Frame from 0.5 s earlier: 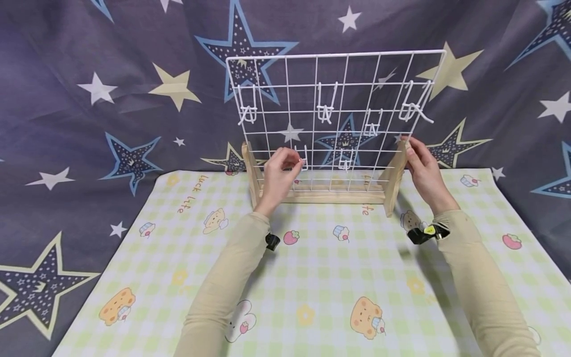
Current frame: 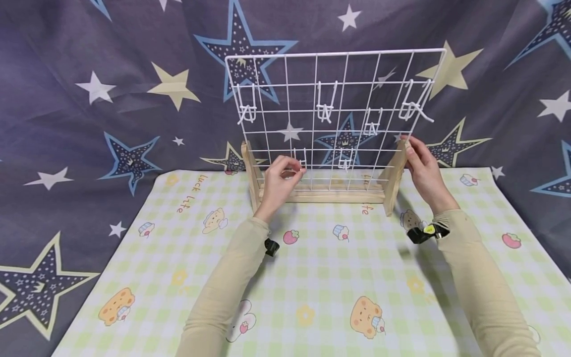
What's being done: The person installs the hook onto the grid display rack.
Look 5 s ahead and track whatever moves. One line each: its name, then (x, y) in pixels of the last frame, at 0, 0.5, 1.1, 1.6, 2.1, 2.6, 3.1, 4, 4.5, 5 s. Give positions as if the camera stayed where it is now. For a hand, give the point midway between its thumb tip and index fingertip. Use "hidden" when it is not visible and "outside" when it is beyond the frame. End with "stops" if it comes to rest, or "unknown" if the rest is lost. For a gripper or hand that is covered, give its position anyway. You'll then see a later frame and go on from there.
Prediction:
left hand: (295, 170) (295, 171) (297, 171) (287, 173) (277, 187) (265, 203) (251, 211) (251, 227) (250, 227) (248, 221)

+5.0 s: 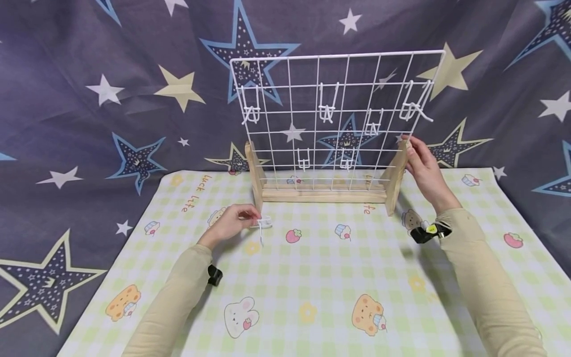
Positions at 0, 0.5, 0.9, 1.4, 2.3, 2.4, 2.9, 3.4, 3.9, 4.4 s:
small white wire hook: (263, 223) (260, 221) (260, 218) (267, 209) (279, 189) (279, 188) (281, 177) (278, 171) (281, 165) (284, 156)
left hand: (252, 220) (251, 216) (253, 212) (259, 205) (268, 187) (268, 185) (270, 175) (266, 169) (269, 163) (272, 155)

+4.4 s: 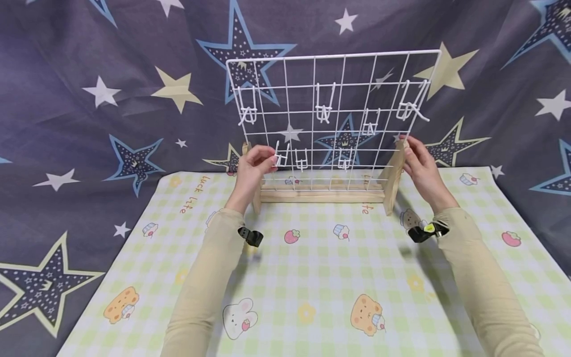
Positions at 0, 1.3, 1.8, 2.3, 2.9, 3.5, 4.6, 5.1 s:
small white wire hook: (281, 157) (281, 137) (279, 128) (279, 124) (281, 130) (277, 124) (279, 129) (281, 129)
left hand: (270, 156) (269, 136) (268, 129) (268, 124) (268, 128) (267, 123) (268, 130) (268, 130)

